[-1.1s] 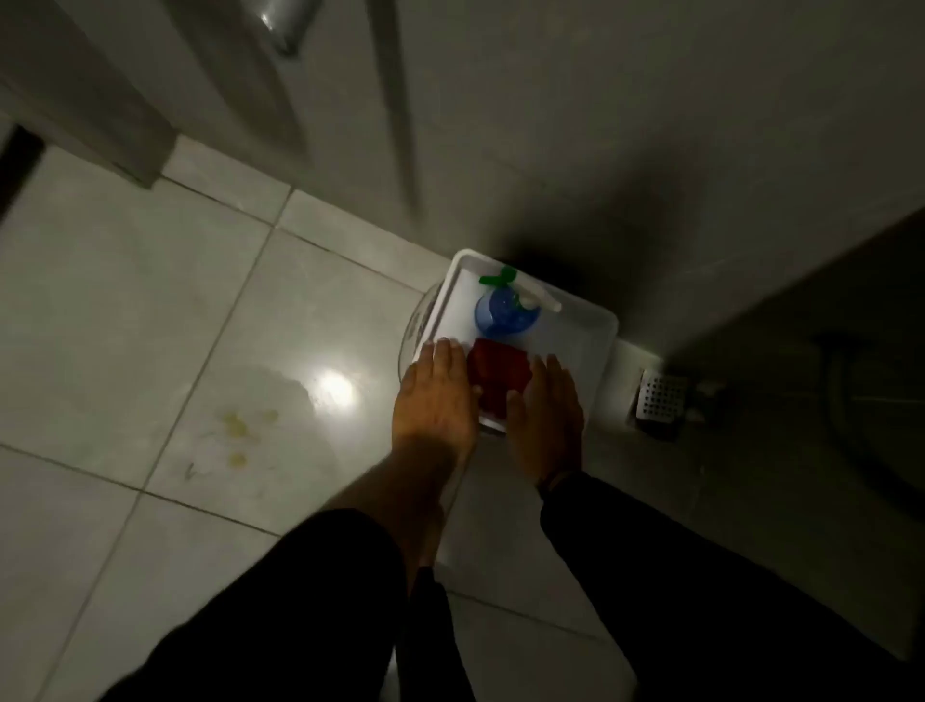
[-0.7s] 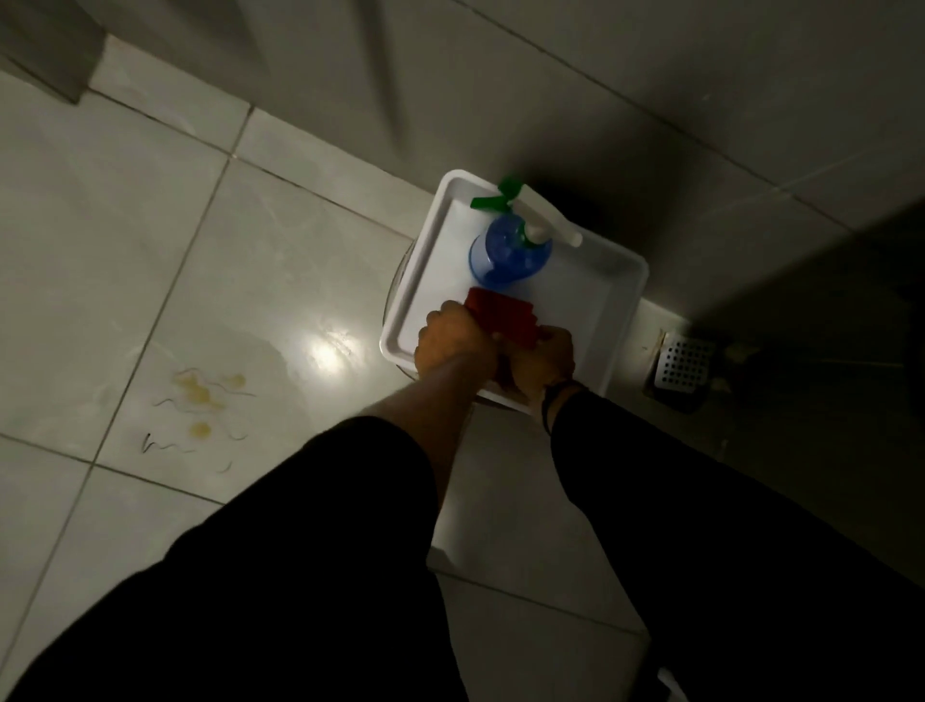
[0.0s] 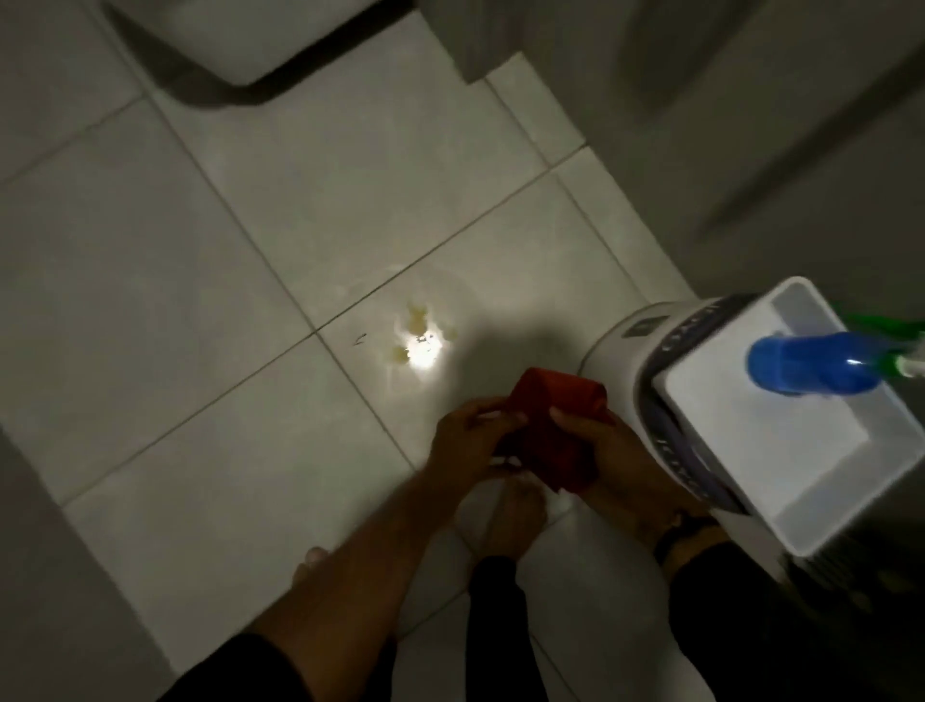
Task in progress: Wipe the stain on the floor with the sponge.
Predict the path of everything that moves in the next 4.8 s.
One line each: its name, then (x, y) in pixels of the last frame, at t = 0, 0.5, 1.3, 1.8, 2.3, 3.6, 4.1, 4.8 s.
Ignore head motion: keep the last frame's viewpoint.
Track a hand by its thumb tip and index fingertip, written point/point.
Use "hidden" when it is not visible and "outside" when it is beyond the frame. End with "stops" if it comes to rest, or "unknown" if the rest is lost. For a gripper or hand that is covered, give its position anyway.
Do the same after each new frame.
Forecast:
red sponge: (555, 426) (379, 313) (354, 360) (432, 359) (446, 314) (422, 324) (390, 277) (314, 344)
left hand: (500, 417)/(499, 413) (312, 412)/(283, 400) (312, 412)/(284, 387) stops
right hand: (535, 411)/(527, 399) (384, 329)/(381, 295) (352, 366)/(352, 329) (432, 368)/(442, 331) (438, 321)/(456, 287) (414, 343)/(422, 305) (381, 286)/(392, 250) (320, 366)/(311, 332)

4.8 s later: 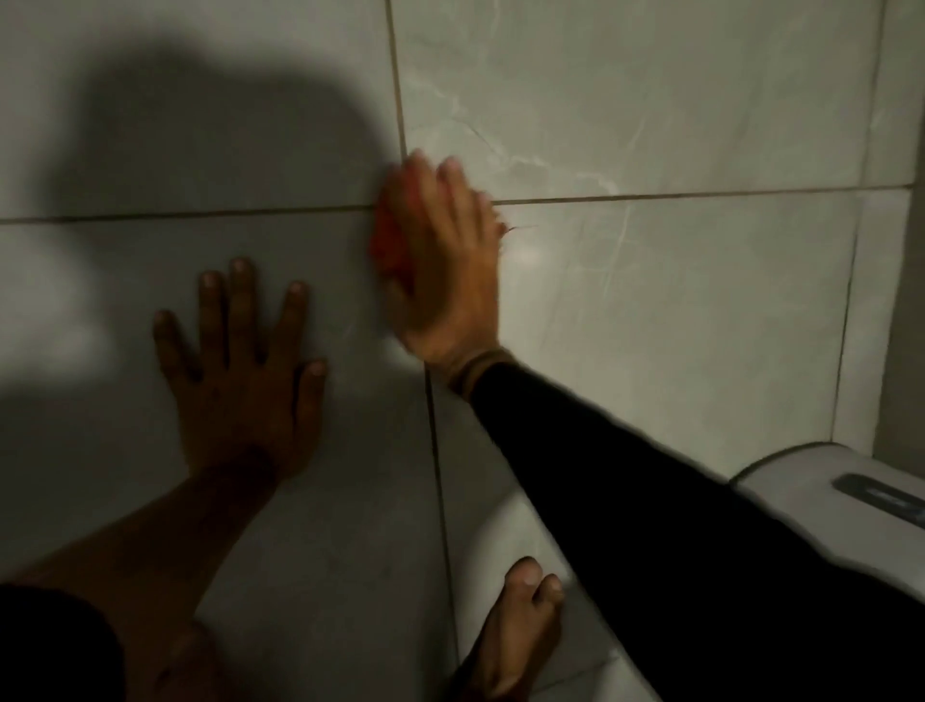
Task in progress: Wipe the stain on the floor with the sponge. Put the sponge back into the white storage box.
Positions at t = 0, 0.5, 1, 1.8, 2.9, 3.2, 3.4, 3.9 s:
red sponge: (396, 232) (669, 321) (450, 486) (630, 312) outside outside outside outside
left hand: (311, 361)/(283, 282) (309, 361)/(284, 282) (309, 362)/(282, 283) (307, 361)/(280, 283) outside outside outside outside
right hand: (385, 283)/(402, 205) (647, 326)/(698, 296) (457, 470)/(466, 416) (600, 302)/(649, 262) outside outside outside outside

